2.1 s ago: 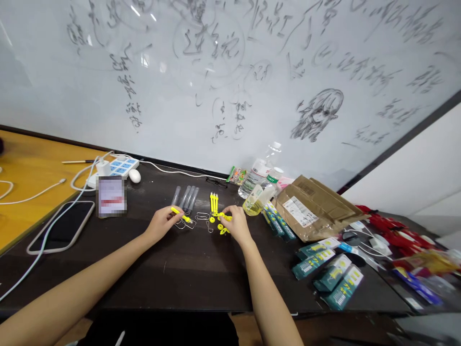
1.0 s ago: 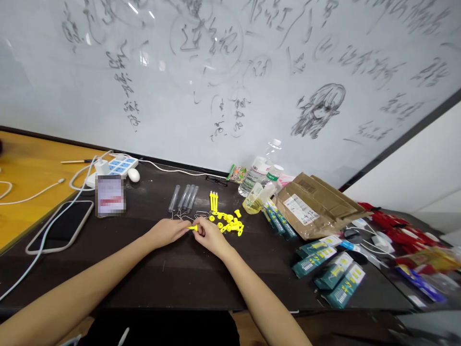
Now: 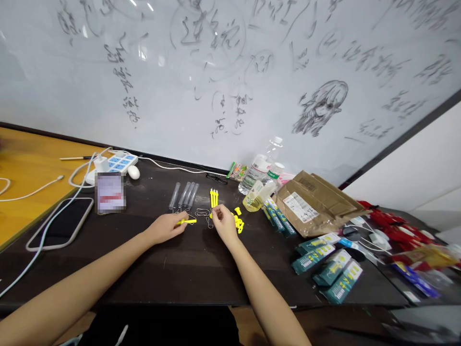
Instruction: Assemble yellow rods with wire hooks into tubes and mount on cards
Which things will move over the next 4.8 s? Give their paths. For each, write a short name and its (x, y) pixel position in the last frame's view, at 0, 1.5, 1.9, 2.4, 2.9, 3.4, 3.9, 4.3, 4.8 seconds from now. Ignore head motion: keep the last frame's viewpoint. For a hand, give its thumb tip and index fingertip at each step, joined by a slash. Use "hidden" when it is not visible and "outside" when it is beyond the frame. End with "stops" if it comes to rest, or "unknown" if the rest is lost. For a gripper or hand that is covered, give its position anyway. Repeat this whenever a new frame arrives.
wire hook: (202, 213) hidden hidden (196, 210) (190, 225) (184, 235) (191, 221) stops
left hand: (186, 225)/(187, 224) (185, 219)/(191, 216) (185, 221)/(185, 223) (185, 222)/(183, 224) (188, 221)/(185, 225) (190, 226)/(181, 232) (188, 223)/(188, 230) (187, 222)/(186, 231) (186, 227)/(182, 233)
right hand: (214, 212)/(213, 215) (199, 215)/(197, 214) (201, 215)/(200, 214) (198, 210)/(199, 209) (191, 224)/(194, 225) (186, 232)/(190, 225) (190, 226)/(194, 226) (194, 224)/(193, 228) (190, 229)/(193, 232)

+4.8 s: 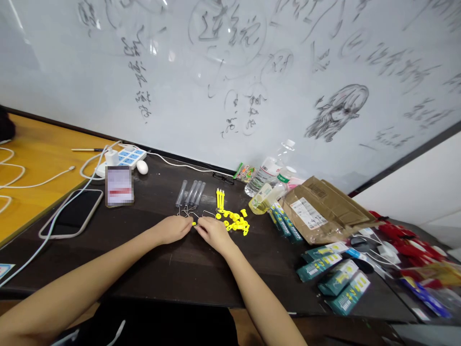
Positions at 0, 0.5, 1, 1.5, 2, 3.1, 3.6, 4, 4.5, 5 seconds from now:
yellow plastic rod: (193, 224) (192, 224) (191, 225) (193, 223) (192, 227) (196, 224) (195, 221) (196, 218) (196, 223) (197, 215)
wire hook: (195, 217) (195, 217) (194, 218) (197, 218) (195, 219) (200, 221) (199, 219) (199, 222) (198, 228) (198, 229)
left hand: (193, 225)/(187, 231) (192, 226)/(189, 231) (190, 228)/(188, 232) (191, 224)/(191, 226) (194, 226)/(194, 234) (198, 225)/(197, 227) (200, 220)/(196, 221) (199, 216)/(195, 219) (194, 224)/(195, 224) (189, 216)/(192, 216)
right hand: (197, 227)/(199, 230) (198, 227)/(200, 232) (196, 228)/(199, 234) (198, 226)/(201, 231) (197, 226)/(201, 231) (200, 220)/(205, 224) (201, 219)/(205, 219) (197, 224)/(199, 225) (202, 219)/(201, 222) (208, 212)/(210, 216)

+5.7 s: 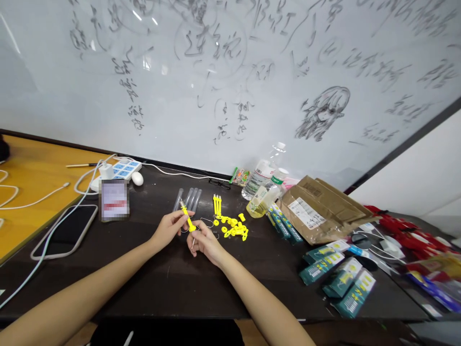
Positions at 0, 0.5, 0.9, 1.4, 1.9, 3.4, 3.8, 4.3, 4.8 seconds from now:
yellow plastic rod: (188, 218) (187, 225) (181, 225) (188, 223) hidden hidden hidden hidden (183, 236)
wire hook: (194, 240) (191, 246) (177, 245) hidden hidden hidden hidden hidden hidden
flat yellow plastic clip: hidden hidden hidden hidden hidden hidden hidden (227, 214) (205, 221)
left hand: (188, 217)/(193, 217) (188, 216)/(191, 220) (186, 216)/(191, 218) (191, 225)/(197, 218) (192, 225)/(197, 223) (193, 225)/(195, 227) stops
right hand: (192, 231)/(192, 229) (191, 231)/(183, 239) (188, 237)/(180, 240) (230, 216)/(228, 215) (224, 219)/(224, 220) (231, 219)/(228, 217) (229, 224)/(223, 221) (231, 218)/(226, 213) (206, 221)/(207, 220)

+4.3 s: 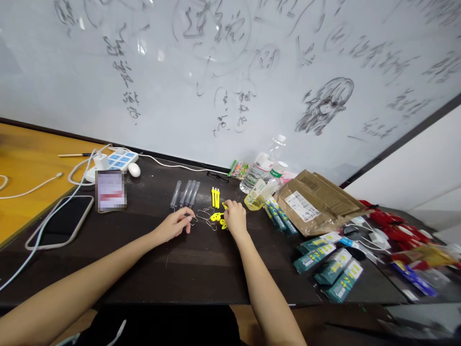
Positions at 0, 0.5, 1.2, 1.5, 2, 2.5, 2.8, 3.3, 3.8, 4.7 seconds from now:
yellow plastic rod: hidden (181, 227) (180, 230) hidden hidden hidden hidden hidden (174, 240) (175, 243)
flat yellow plastic clip: (225, 207) (203, 213) (204, 218) (202, 224) (202, 226) (200, 229) (203, 227) (201, 228) (197, 224) (196, 225)
right hand: (229, 210)/(224, 205) (204, 213)/(205, 212) (200, 219)/(205, 217) (199, 219)/(203, 218) (199, 220)/(201, 218) (196, 224)/(198, 221) (198, 221)/(201, 218) (197, 223)/(199, 220) (198, 223)/(202, 220) (196, 222)/(199, 222)

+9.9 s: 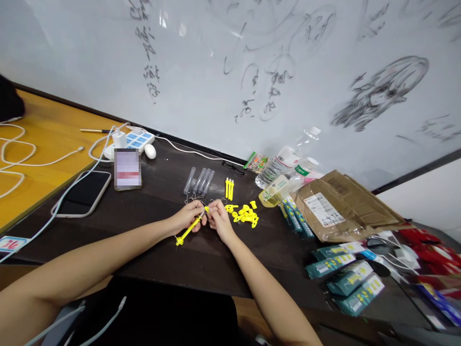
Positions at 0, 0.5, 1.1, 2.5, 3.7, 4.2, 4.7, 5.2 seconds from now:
flat yellow plastic clip: (207, 210) (206, 210) (205, 210) (206, 210) (213, 210) (217, 203) (204, 197) (205, 197)
left hand: (208, 208)/(202, 211) (206, 208)/(201, 211) (206, 206)/(201, 208) (206, 207)/(202, 210) (207, 206)/(203, 210) (211, 210)/(211, 219) (204, 205)/(201, 208) (204, 202)/(200, 207)
right hand: (209, 208)/(212, 209) (208, 210)/(209, 212) (207, 214)/(209, 215) (207, 212)/(210, 213) (209, 211)/(212, 212) (216, 206)/(213, 204) (215, 203)/(213, 202) (206, 187)/(212, 181)

